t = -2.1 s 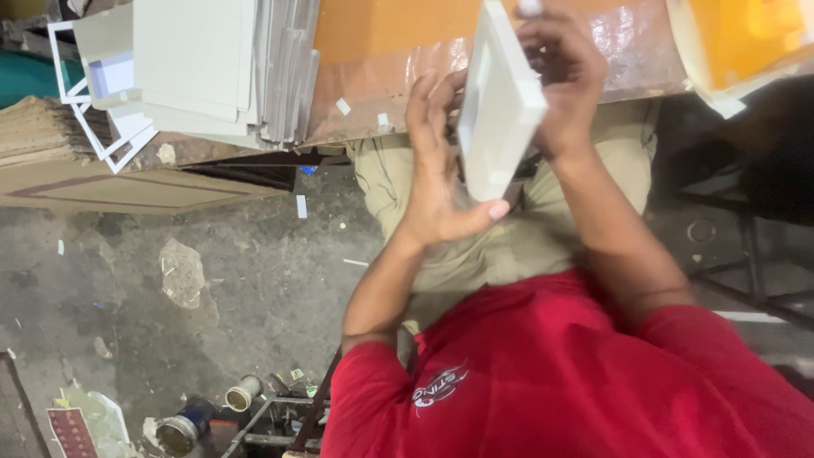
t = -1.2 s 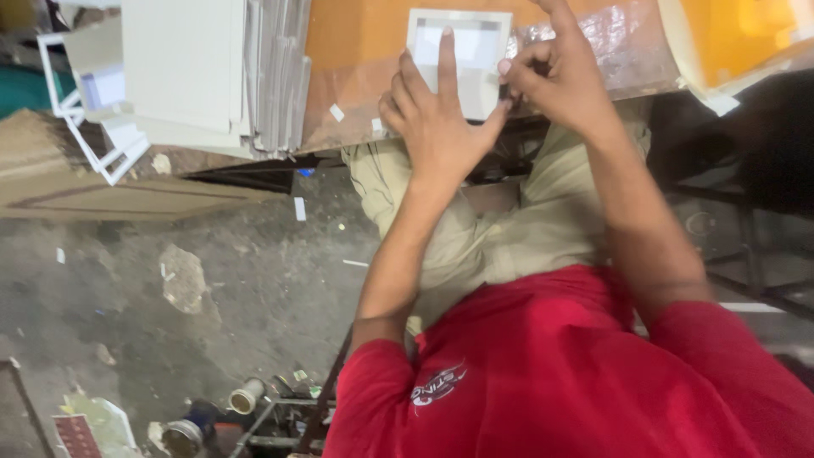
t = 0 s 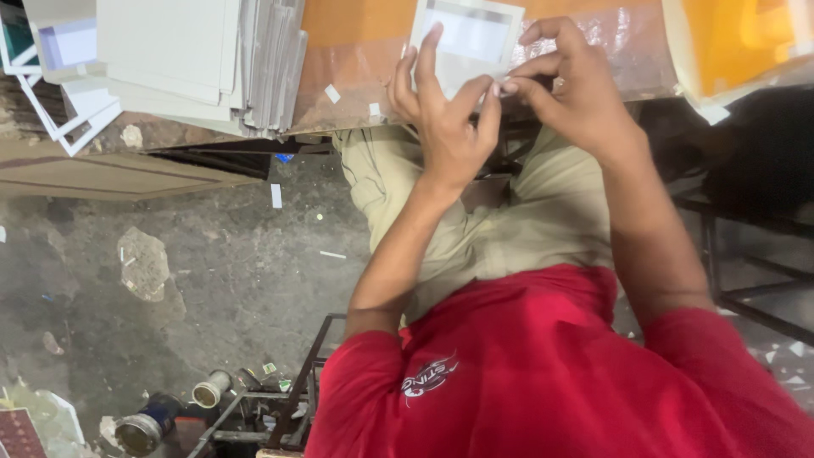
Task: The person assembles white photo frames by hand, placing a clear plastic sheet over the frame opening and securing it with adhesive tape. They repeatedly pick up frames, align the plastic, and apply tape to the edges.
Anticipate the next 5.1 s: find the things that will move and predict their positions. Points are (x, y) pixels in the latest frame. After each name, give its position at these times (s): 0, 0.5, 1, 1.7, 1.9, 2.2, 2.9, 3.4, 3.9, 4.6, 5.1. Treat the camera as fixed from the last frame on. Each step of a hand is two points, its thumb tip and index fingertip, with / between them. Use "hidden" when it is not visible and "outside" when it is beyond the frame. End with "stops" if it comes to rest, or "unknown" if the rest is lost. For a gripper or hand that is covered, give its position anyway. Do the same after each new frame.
folded white cardboard frame: (467, 51) (458, 52) (460, 52) (466, 55) (464, 55) (466, 53) (463, 50) (491, 74) (534, 125) hidden hidden
left hand: (496, 93)/(491, 89) (505, 99)/(495, 90) (461, 72)/(407, 34) (470, 82)/(412, 34) (484, 89)/(415, 29) (503, 93)/(434, 23) (506, 85)/(430, 27) (523, 140)/(450, 68) (530, 198)/(489, 103) unknown
right hand: (515, 81)/(532, 39) (523, 82)/(526, 78) (507, 61)/(517, 65) (505, 63)/(517, 67) (503, 64)/(520, 70) (501, 64)/(518, 68) (507, 68)/(510, 72) (543, 105)/(547, 104) (536, 142)/(547, 98) (462, 195)/(460, 170) (469, 183)/(451, 169)

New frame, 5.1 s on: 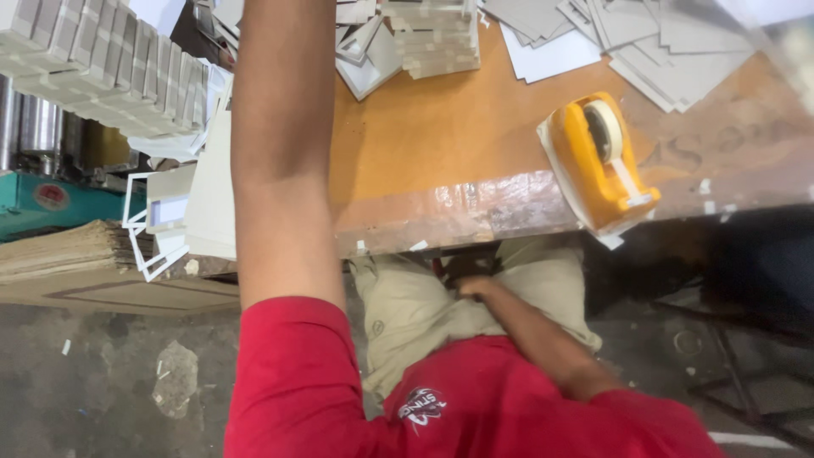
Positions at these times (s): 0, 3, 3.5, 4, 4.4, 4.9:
flat white die-cut frame blank: (216, 172) (349, 183) (403, 193) stops
left hand: (441, 44)/outside (381, 191)/(317, 153) (439, 227)/(406, 200) (432, 226)/(405, 201) stops
right hand: (445, 302)/(431, 290) (445, 318)/(443, 297) stops

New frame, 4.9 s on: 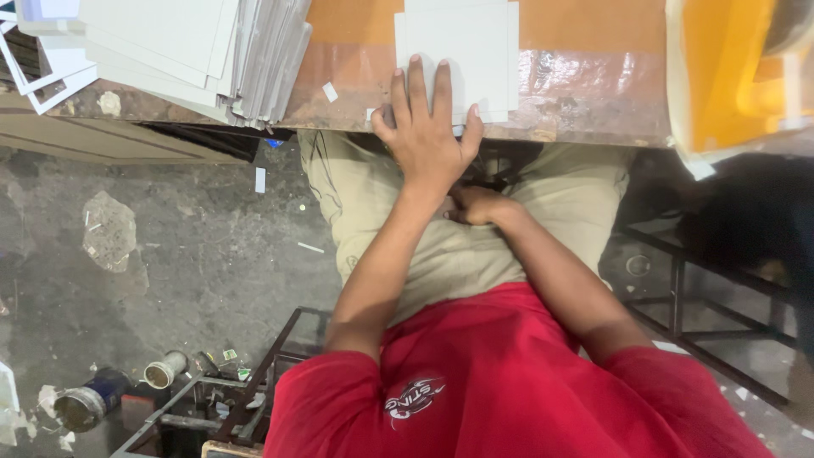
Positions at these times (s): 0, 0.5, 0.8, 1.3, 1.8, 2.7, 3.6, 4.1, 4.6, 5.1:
flat white die-cut frame blank: (457, 53) (456, 46) (455, 44) (504, 53) (503, 35) (488, 48) (508, 70) (471, 69) (483, 66) (482, 67)
left hand: (472, 107)/(442, 65) (471, 108)/(441, 66) (472, 106)/(440, 65) (515, 150)/(494, 113) (543, 149)/(539, 124) (482, 98)/(482, 79) outside outside outside outside
right hand: (447, 217)/(444, 192) (448, 215)/(443, 190) (450, 214)/(445, 191) (544, 167)/(557, 164) (553, 123)/(561, 132) (601, 109)/(626, 73) outside outside outside outside

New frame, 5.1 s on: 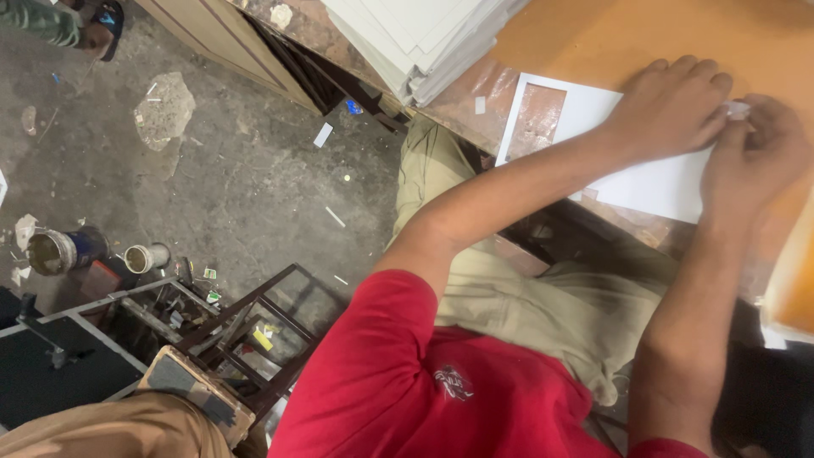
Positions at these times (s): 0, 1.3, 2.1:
right hand: (742, 129)/(746, 104) (742, 119)/(744, 100) (742, 113)/(750, 95)

